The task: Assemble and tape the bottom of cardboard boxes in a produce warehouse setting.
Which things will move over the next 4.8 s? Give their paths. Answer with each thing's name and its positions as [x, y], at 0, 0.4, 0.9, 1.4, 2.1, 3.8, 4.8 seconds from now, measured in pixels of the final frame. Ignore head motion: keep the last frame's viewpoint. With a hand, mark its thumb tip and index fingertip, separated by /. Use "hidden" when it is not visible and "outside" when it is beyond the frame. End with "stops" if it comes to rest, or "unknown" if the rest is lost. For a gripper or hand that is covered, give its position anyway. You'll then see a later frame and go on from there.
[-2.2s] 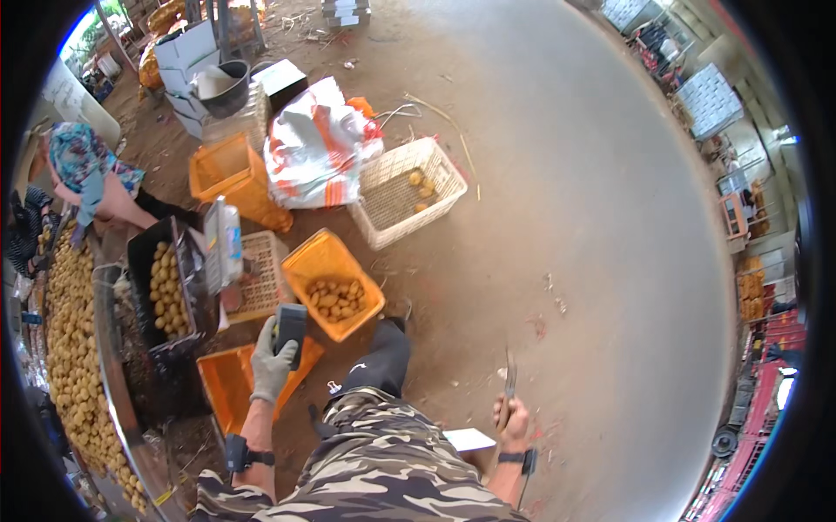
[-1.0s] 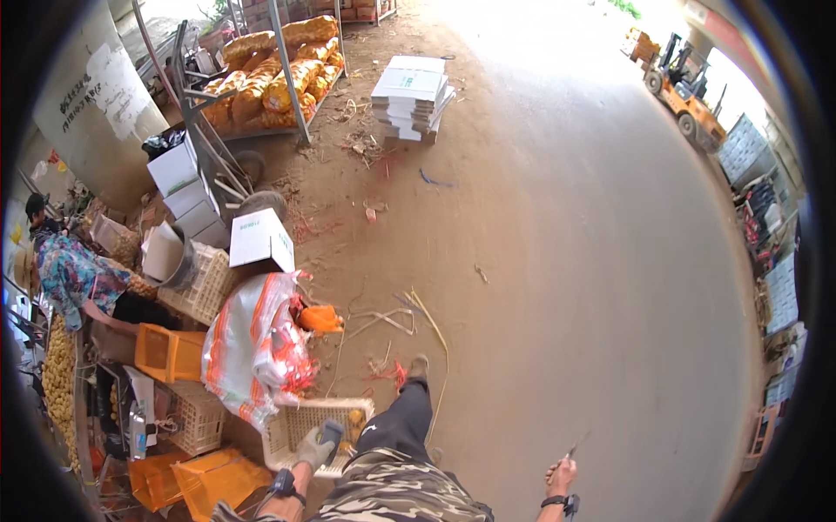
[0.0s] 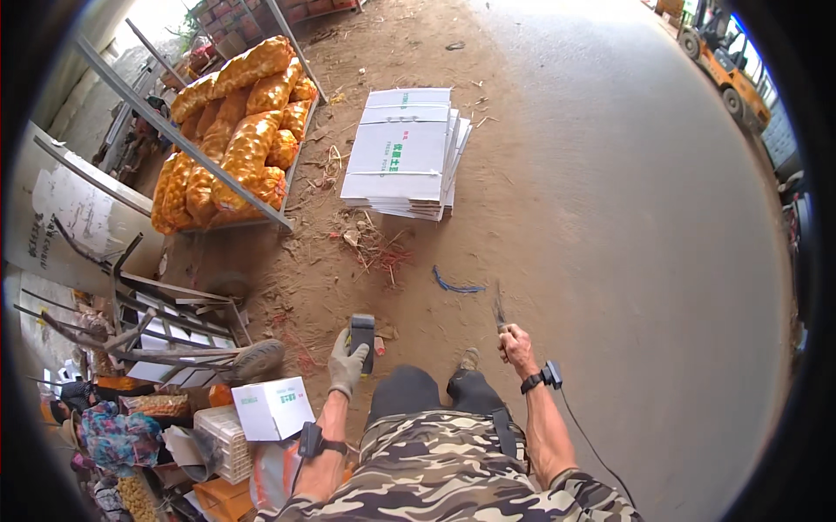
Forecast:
tape dispenser with yellow tape roll: [362, 339] [360, 201] [382, 136] [399, 132] [397, 135] [403, 136] [392, 138]
curved knife with wooden handle: [500, 317] [454, 223] [443, 207] [440, 195] [454, 141] hidden [449, 144]
left hand: [366, 346]/[349, 331] [363, 207]/[349, 194] [386, 143]/[378, 129] [406, 141]/[401, 124] [407, 145]/[398, 129] [412, 144]/[405, 129] [400, 149]/[393, 134]
right hand: [505, 335]/[500, 335] [459, 237]/[459, 236] [448, 217]/[449, 215] [447, 202]/[450, 201] [460, 149]/[463, 150] [498, 64]/[501, 66] [462, 153]/[461, 154]

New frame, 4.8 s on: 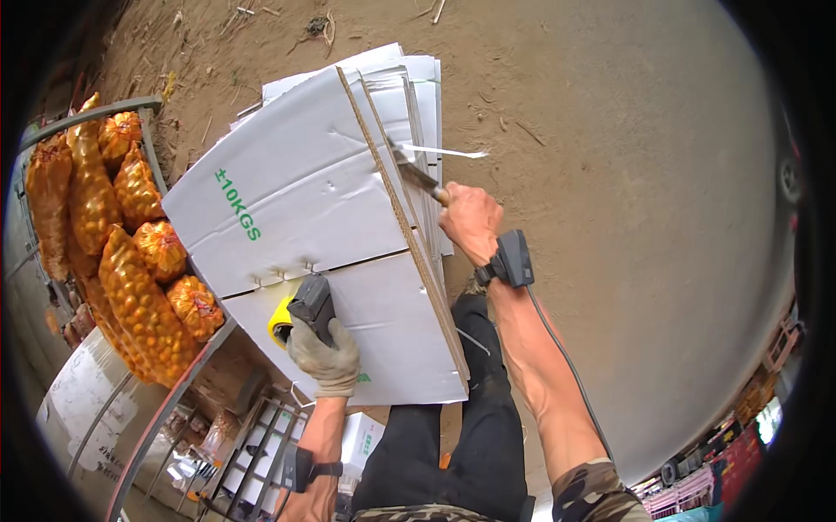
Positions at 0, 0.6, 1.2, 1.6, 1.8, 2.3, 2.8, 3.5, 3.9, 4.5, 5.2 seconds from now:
tape dispenser with yellow tape roll: [302, 313] [311, 309] [304, 308] [305, 303] [281, 288] [281, 292] [283, 294] [281, 297] [282, 295] [277, 355] [420, 486]
curved knife with wooden handle: [418, 176] [425, 127] [592, 73] [481, 307] [443, 320] [437, 336] [442, 320] [460, 275] [495, 362] [492, 417] hidden
left hand: [333, 324]/[296, 306] [342, 321]/[305, 308] [332, 316]/[295, 303] [328, 313]/[286, 292] [300, 305]/[262, 280] [306, 303]/[271, 279] [300, 307]/[265, 285] [298, 309]/[263, 290] [302, 306]/[272, 286] [292, 374]/[260, 345] [420, 488]/[419, 482]
right hand: [460, 203]/[458, 199] [455, 152]/[458, 151] [598, 117]/[597, 115] [476, 328]/[475, 325] [438, 345]/[437, 338] [449, 357]/[450, 354] [446, 333]/[450, 329] [495, 272]/[493, 268] [492, 388]/[499, 383] [479, 441]/[489, 427] [459, 422]/[477, 416]

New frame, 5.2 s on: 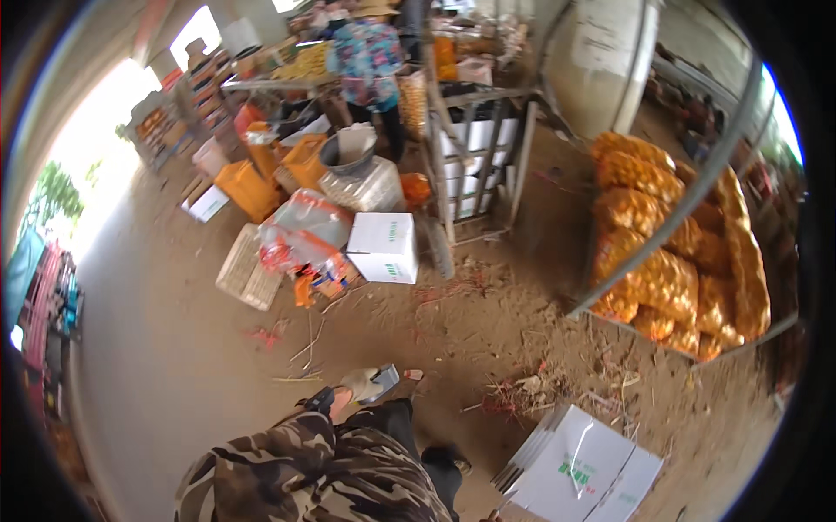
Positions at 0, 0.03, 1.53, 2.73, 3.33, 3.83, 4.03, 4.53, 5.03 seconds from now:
tape dispenser with yellow tape roll: [380, 382] [372, 384] [288, 413] [163, 313] [157, 252] [173, 229] [174, 223] hidden hidden
curved knife with wooden handle: hidden hidden hidden [198, 232] [190, 203] [208, 165] [211, 151] [226, 118] [254, 82]
left hand: [385, 389]/[380, 379] [372, 391]/[368, 382] [281, 404]/[289, 412] [163, 309]/[165, 312] [157, 248]/[161, 250] [174, 225]/[176, 230] [176, 219]/[177, 223] [183, 194]/[184, 197] [183, 168]/[182, 172]
right hand: [494, 512]/[487, 518] [494, 508]/[488, 514] [296, 265]/[298, 266] [204, 236]/[202, 239] [194, 207]/[193, 210] [210, 170]/[211, 171] [213, 158]/[214, 158] [230, 118]/[232, 118] [260, 79]/[260, 82]

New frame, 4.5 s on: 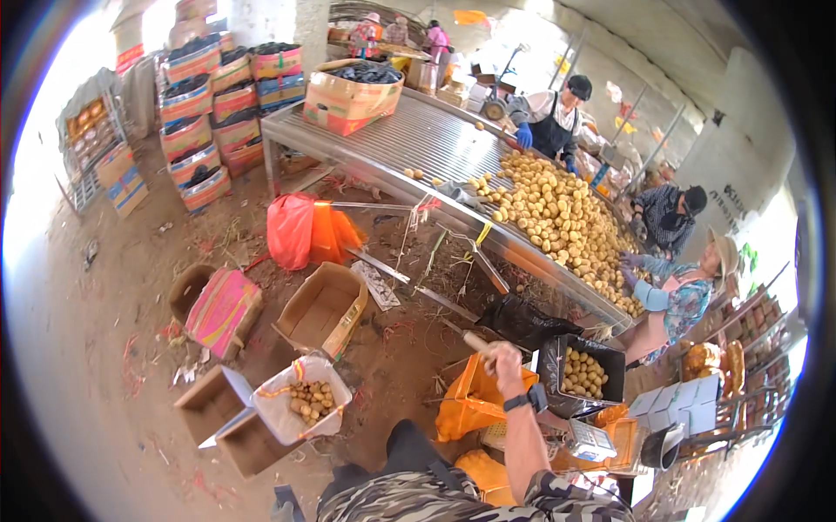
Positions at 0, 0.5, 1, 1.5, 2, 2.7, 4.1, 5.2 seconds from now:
curved knife with wooden handle: [470, 339] [503, 219] [494, 217] hidden hidden hidden hidden hidden
left hand: [293, 500]/[288, 496] [299, 471]/[287, 468] [300, 449]/[284, 443] [283, 437]/[278, 416] outside unknown
right hand: [494, 350]/[488, 347] [526, 224]/[519, 229] [512, 245]/[510, 242] [421, 468]/[419, 464] outside unknown

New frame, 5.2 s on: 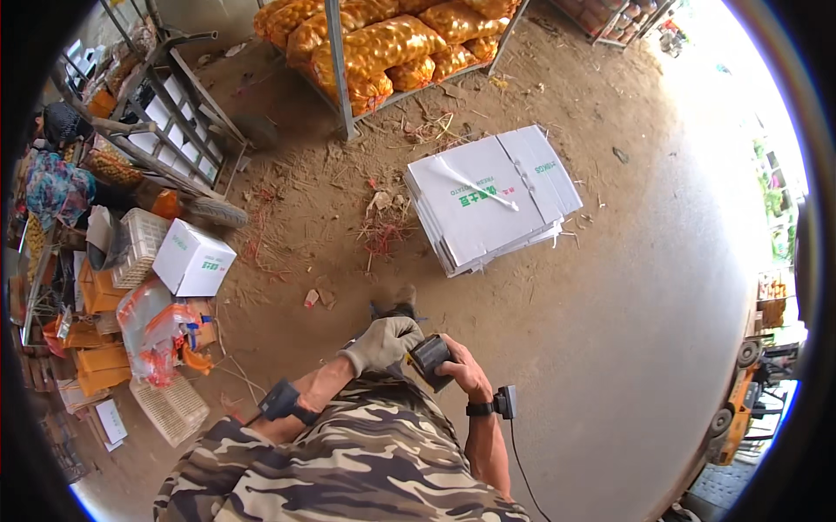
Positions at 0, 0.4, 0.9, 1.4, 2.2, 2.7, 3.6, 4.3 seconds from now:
tape dispenser with yellow tape roll: [430, 360] [512, 294] [543, 248] [601, 197] [524, 123] [504, 126] [580, 143] [571, 126]
white cardboard box with green print: [494, 191] [494, 191] [494, 191] [494, 191] [485, 206] [498, 198] [555, 203] [556, 174]
left hand: [420, 336]/[416, 343] [505, 273]/[501, 280] [523, 230]/[521, 234] [496, 232]/[502, 237] [529, 233]/[520, 258] [540, 222]/[535, 247] [579, 178]/[564, 203] [583, 179]/[566, 192]
right hand: [438, 372]/[428, 343] [524, 300]/[512, 287] [553, 250]/[539, 242] [604, 191]/[592, 186] [522, 125]/[522, 130] [507, 123]/[506, 126] [601, 148]/[590, 149] [589, 127]/[574, 129]

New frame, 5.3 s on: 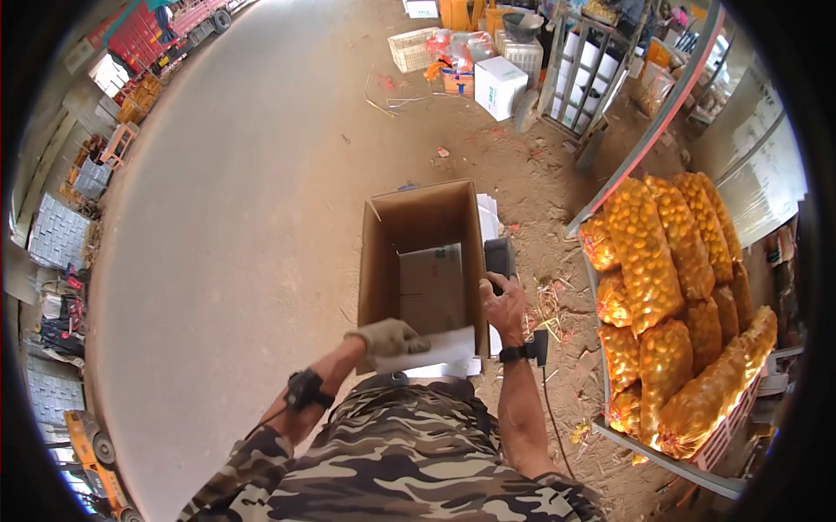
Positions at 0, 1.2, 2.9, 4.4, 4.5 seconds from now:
tape dispenser with yellow tape roll: [499, 265] [479, 259] [451, 263] [417, 302] [415, 293]
white cardboard box with green print: [422, 277] [402, 268] [406, 273] [412, 257] [412, 257]
left hand: [424, 348]/[417, 350] [420, 240]/[410, 229] [426, 274]/[414, 243] [423, 272]/[418, 286] [422, 265]/[417, 274]
right hand: [482, 281]/[487, 273] [449, 286]/[459, 269] [444, 282]/[438, 261] [420, 308]/[434, 297] [420, 304]/[434, 294]

